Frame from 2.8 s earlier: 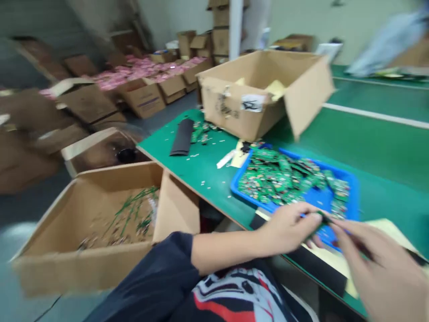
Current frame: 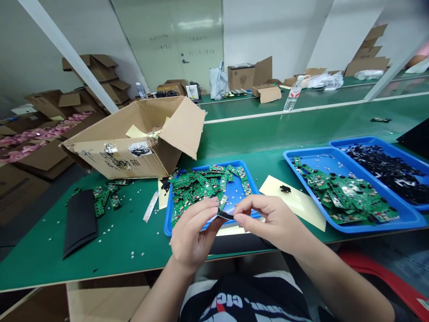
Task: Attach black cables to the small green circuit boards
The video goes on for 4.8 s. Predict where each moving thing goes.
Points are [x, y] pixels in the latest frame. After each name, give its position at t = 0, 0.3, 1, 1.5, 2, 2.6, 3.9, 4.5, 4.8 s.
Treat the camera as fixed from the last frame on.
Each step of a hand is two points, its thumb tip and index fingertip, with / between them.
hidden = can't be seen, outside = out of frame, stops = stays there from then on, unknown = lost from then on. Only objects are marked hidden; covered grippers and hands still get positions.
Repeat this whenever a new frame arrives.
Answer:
small green circuit board: [220, 215] [220, 216] [217, 213] [222, 211] [223, 206] [228, 219] [227, 205] stops
thin black cable strip: [229, 216] [226, 217] [225, 224] [249, 218] [239, 208] [244, 206] [263, 218] [235, 210] [234, 210]
left hand: [222, 217]/[220, 211] [222, 218]/[222, 214] [216, 219]/[217, 221] [219, 220]/[222, 222] [232, 219]/[225, 192] [222, 207]/[225, 192] [226, 210]/[232, 202] [225, 210]/[229, 207] [225, 212]/[229, 208]
right hand: [236, 216]/[235, 222] [233, 216]/[228, 219] [232, 224]/[235, 235] [231, 211]/[231, 220] [234, 206]/[223, 200] [234, 202]/[232, 207] unknown

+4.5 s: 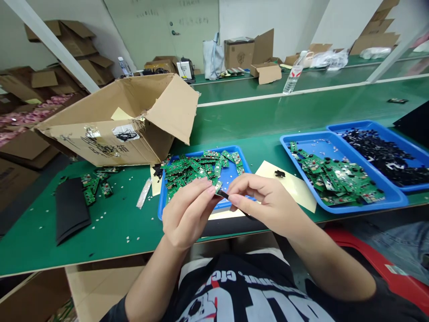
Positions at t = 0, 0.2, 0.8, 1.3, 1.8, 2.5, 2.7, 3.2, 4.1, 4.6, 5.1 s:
small green circuit board: [217, 191] [217, 192] [217, 196] [225, 201] [225, 200] [344, 168] hidden hidden hidden hidden hidden
small green circuit board: hidden hidden hidden hidden hidden hidden hidden [222, 187] [229, 202] [232, 207] [234, 208]
thin black cable strip: [226, 196] [224, 196] [220, 196] [222, 191] [271, 175] [351, 165] [376, 164] [263, 193] [242, 194] [241, 195] [233, 194]
left hand: [216, 196]/[219, 192] [216, 197]/[219, 194] [223, 206]/[216, 183] [219, 200]/[224, 179] [219, 198]/[223, 182] [233, 183]/[231, 174] [214, 184]/[210, 183] [218, 194]/[218, 185] [233, 196]/[236, 193] [232, 196]/[237, 186] [233, 196]/[241, 188]
right hand: [230, 197]/[231, 202] [227, 199]/[230, 202] [224, 198]/[227, 203] [227, 195]/[224, 202] [257, 177]/[259, 176] [333, 166]/[347, 165] [361, 163]/[369, 166] [255, 188]/[250, 187] [239, 195]/[232, 191] [240, 195]/[234, 197] [241, 196]/[235, 198]

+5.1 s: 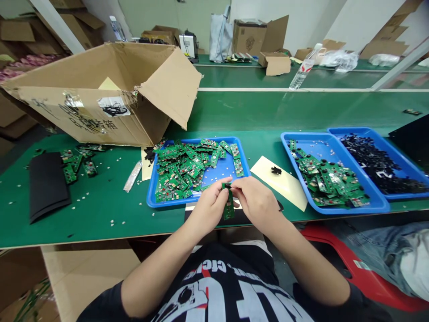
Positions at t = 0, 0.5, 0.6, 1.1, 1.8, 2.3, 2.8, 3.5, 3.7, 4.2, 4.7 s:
small green circuit board: [228, 201] [228, 200] [228, 200] [227, 199] [225, 199] [225, 198] [227, 189] [226, 188] [224, 189] [219, 190] [218, 189]
thin black cable strip: [229, 186] [229, 185] [229, 185] [228, 184] [237, 187] [236, 185] [234, 182] [234, 191] [231, 191] [227, 195] [224, 196]
left hand: [228, 189]/[237, 181] [228, 187]/[236, 180] [229, 188]/[236, 181] [229, 186]/[238, 182] [228, 185]/[237, 183] [227, 190]/[232, 202] [230, 192]/[239, 181] [223, 188]/[231, 180] [220, 187]/[229, 181] [218, 187]/[221, 184] [219, 190]/[221, 183]
right hand: [237, 189]/[230, 191] [236, 189]/[231, 193] [236, 189]/[232, 194] [235, 187]/[231, 193] [234, 186]/[229, 189] [240, 184]/[231, 185] [242, 195]/[240, 170] [237, 195]/[230, 188] [235, 195]/[231, 196] [229, 200]/[228, 194] [228, 196]/[226, 198]

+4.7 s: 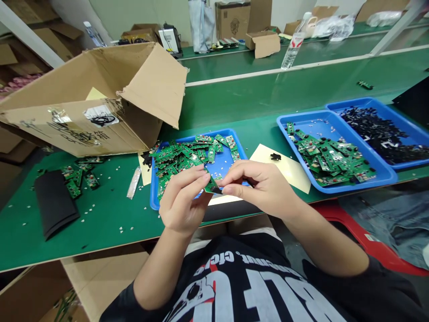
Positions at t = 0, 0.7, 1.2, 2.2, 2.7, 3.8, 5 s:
small green circuit board: [212, 185] [210, 185] [211, 184] [219, 193] [212, 192] [207, 188] [218, 180]
thin black cable strip: [219, 191] [218, 191] [218, 190] [220, 173] [219, 171] [243, 193] [221, 182]
left hand: [214, 185]/[213, 178] [213, 183]/[210, 178] [213, 182]/[214, 179] [212, 180]/[219, 162] [211, 175]/[221, 166] [222, 191]/[231, 183] [225, 192]/[217, 166]
right hand: [222, 191]/[221, 193] [224, 195]/[226, 201] [223, 188]/[223, 197] [226, 177]/[215, 177] [226, 173]/[218, 177] [242, 176]/[230, 168] [226, 183]/[224, 188]

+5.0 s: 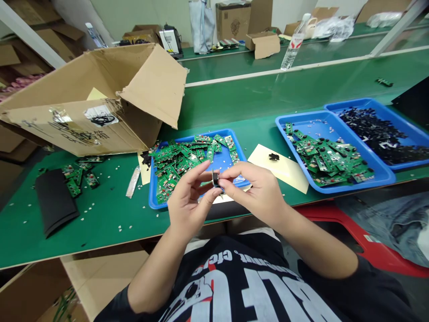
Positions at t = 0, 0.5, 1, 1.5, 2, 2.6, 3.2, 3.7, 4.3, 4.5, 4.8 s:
small green circuit board: [214, 180] [223, 191] [225, 188] hidden hidden hidden hidden hidden hidden hidden hidden
small green circuit board: hidden hidden hidden hidden hidden hidden hidden [303, 147] [224, 166] [223, 171] [224, 192]
small green circuit board: [234, 156] [234, 156] [234, 156] [234, 156] [231, 159] [209, 178] [209, 178] [209, 178] hidden hidden hidden
thin black cable strip: [217, 182] [221, 183] [239, 176] [340, 144] [366, 140] [361, 131] [377, 129] [380, 149] [254, 168] [251, 172] [250, 178]
left hand: [221, 191]/[213, 165] [217, 184]/[223, 174] [218, 175]/[217, 169] [235, 171]/[232, 163] [235, 167]/[233, 159] [287, 171]/[283, 154] [325, 174]/[333, 152] [314, 154]/[305, 136] [226, 160]/[230, 158] [223, 166]/[225, 164] [234, 187]/[235, 176]
right hand: [222, 182]/[220, 187] [227, 174]/[226, 184] [229, 194]/[235, 173] [319, 149]/[338, 142] [347, 135]/[360, 131] [349, 134]/[360, 120] [368, 129]/[377, 123] [383, 133]/[388, 132] [250, 172]/[242, 162] [245, 174]/[243, 155] [241, 177]/[236, 177]

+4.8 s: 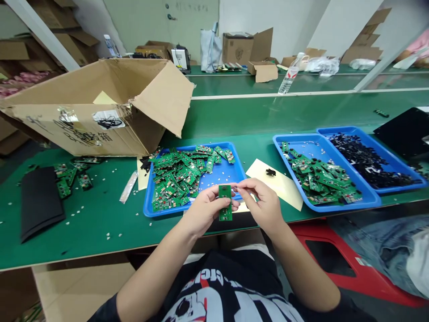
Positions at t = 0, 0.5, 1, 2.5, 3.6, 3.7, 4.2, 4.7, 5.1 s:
small green circuit board: [225, 203] [233, 203] [235, 202] [234, 199] [231, 196] [229, 191] stops
thin black cable strip: [251, 191] [243, 189] [239, 186] [255, 191] [246, 176] [248, 175] [244, 188] [233, 194] [232, 192]
left hand: [235, 200]/[236, 188] [238, 192]/[242, 179] [235, 190]/[237, 175] [230, 183]/[239, 175] [236, 191]/[241, 173] [238, 197]/[242, 173] [231, 197]/[241, 193] [225, 193]/[230, 195] [228, 194]/[230, 193]
right hand: [242, 189]/[237, 189] [247, 192]/[234, 182] [244, 195]/[234, 193] [243, 186]/[240, 190] [261, 176]/[262, 152] [279, 163]/[266, 154] [240, 193]/[236, 185] [237, 200]/[233, 186] [235, 197]/[236, 192]

